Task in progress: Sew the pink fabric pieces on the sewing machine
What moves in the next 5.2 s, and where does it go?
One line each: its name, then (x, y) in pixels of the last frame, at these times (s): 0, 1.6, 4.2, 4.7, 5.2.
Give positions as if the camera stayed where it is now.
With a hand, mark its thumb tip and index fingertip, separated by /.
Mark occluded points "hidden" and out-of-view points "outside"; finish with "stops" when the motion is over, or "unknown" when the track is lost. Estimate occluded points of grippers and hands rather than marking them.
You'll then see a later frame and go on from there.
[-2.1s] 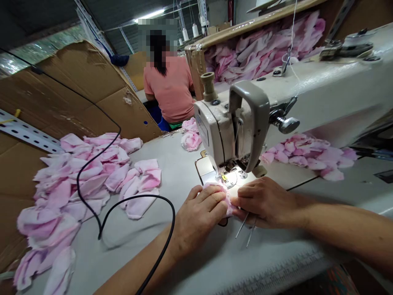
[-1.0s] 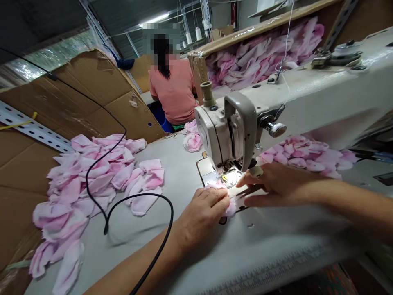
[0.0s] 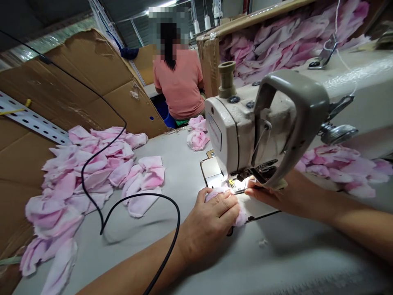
pink fabric piece: (230, 203) (234, 197) (229, 189) (232, 188) (226, 185)
left hand: (234, 216)/(242, 213) (234, 209)/(237, 200) (227, 191)/(233, 191) (231, 196)/(237, 192) (234, 199)/(233, 198)

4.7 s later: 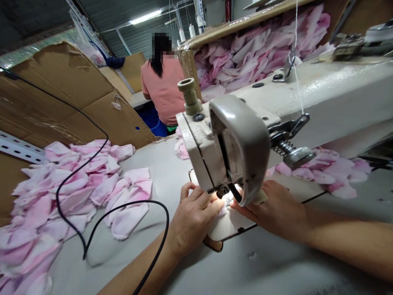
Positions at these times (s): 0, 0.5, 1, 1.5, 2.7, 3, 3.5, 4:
pink fabric piece: (220, 202) (215, 199) (209, 191) (209, 191) (208, 193) (213, 194) (217, 193) (204, 197)
metal tweezers: hidden hidden hidden hidden hidden (244, 209) (264, 209) (290, 210)
left hand: (220, 210)/(227, 206) (224, 214)/(224, 212) (222, 204)/(223, 204) (217, 202)/(220, 206) (216, 206)/(218, 209) (214, 206)/(219, 210) (217, 218)/(219, 205) (224, 244)/(234, 233)
right hand: (236, 198)/(240, 202) (237, 198)/(240, 202) (237, 192)/(241, 197) (236, 192)/(240, 195) (233, 200)/(241, 205) (233, 219)/(243, 223) (286, 171)/(290, 168) (279, 219)/(283, 223)

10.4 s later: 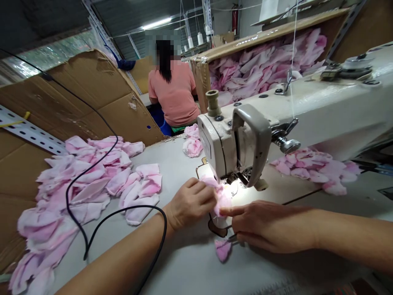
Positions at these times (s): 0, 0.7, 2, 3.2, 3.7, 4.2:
pink fabric piece: (219, 196) (224, 201) (225, 200) (223, 204) stops
metal tweezers: hidden hidden (260, 227) hidden hidden (242, 198)
left hand: (217, 197)/(215, 201) (219, 194)/(221, 199) (228, 194)/(228, 196) (222, 198)/(229, 195) (220, 199)/(229, 195) (219, 194)/(224, 198)

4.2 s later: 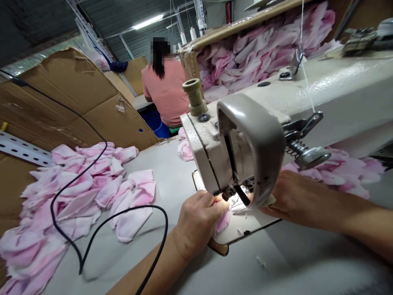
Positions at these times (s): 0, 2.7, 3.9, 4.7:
left hand: (218, 204)/(224, 209) (220, 210)/(222, 214) (222, 204)/(226, 205) (227, 205)/(233, 204)
right hand: (255, 202)/(261, 210) (262, 192)/(267, 202) unknown

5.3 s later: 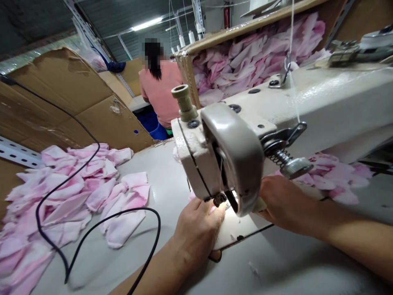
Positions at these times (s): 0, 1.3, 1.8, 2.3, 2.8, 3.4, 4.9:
pink fabric piece: (212, 205) (200, 196) (213, 209) (213, 210) (215, 212) (215, 211) (209, 201)
metal tweezers: hidden (238, 208) (235, 211) (234, 211) (231, 212) (232, 217) (232, 206)
left hand: (218, 212)/(225, 209) (220, 215)/(223, 217) (210, 213)/(213, 220) (198, 211)/(210, 208) (211, 216)/(214, 219) (218, 220)/(215, 223) (215, 213)/(215, 217)
right hand: (254, 198)/(257, 210) (253, 201)/(253, 209) (248, 202)/(254, 210) (248, 204)/(255, 213) (243, 208)/(253, 219) (249, 213)/(252, 225) (248, 203)/(253, 208)

